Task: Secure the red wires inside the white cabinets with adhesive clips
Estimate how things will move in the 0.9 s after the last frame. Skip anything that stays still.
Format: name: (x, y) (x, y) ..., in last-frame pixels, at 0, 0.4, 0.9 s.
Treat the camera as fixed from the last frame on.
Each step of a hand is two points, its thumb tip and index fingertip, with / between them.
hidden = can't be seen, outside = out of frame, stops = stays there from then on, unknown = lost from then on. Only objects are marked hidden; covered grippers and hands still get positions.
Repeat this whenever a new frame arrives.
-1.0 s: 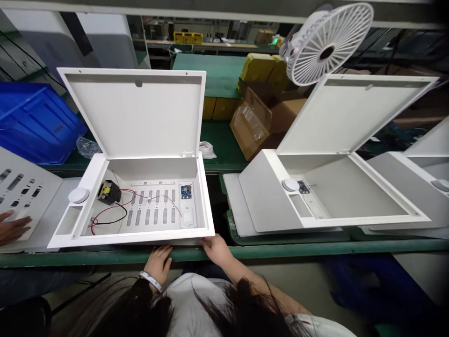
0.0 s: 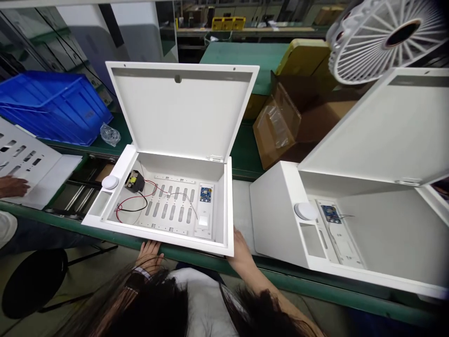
right hand: (229, 244)/(222, 231) (253, 229)/(251, 222) (171, 195)/(166, 189)

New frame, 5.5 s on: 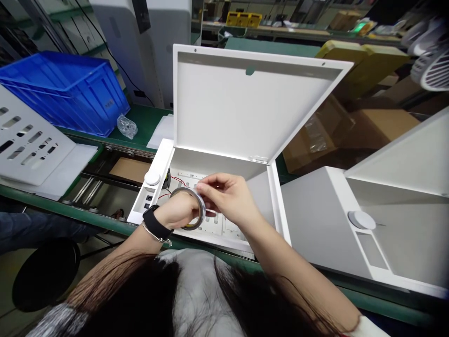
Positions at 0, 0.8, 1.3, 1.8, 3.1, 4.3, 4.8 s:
adhesive tape roll with yellow core: (188, 208) (196, 191) (195, 188) (198, 193) (166, 179) stops
right hand: (197, 187)/(199, 188) (205, 197)/(209, 202) (210, 197)/(206, 186) (219, 187)/(216, 188) (197, 193)/(195, 192) (183, 195)/(183, 191) (182, 195)/(182, 189)

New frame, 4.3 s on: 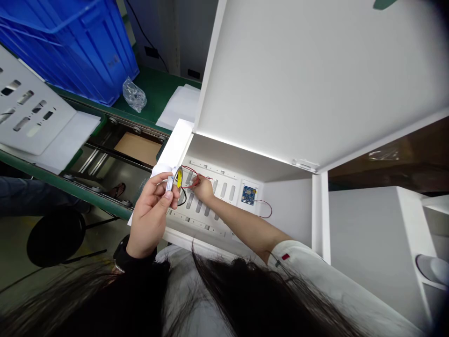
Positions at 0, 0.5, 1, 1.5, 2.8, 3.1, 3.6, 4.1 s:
adhesive tape roll with yellow core: (176, 183) (176, 181) (176, 181) (176, 181) (191, 197) (190, 192) (183, 164) (181, 190)
red wires: (192, 175) (192, 174) (192, 174) (192, 174) hidden hidden (195, 185) (195, 185)
left hand: (172, 191)/(172, 175) (172, 191)/(171, 175) (173, 191)/(171, 175) (174, 191)/(172, 175) (198, 202)/(199, 188) (197, 196)/(198, 195) (184, 174)/(182, 170) (183, 194)/(179, 181)
right hand: (193, 188)/(193, 183) (192, 187)/(193, 181) (191, 187)/(194, 181) (190, 184)/(197, 178) (206, 202)/(209, 207) (207, 197)/(209, 204) (223, 170)/(220, 169) (220, 195)/(219, 193)

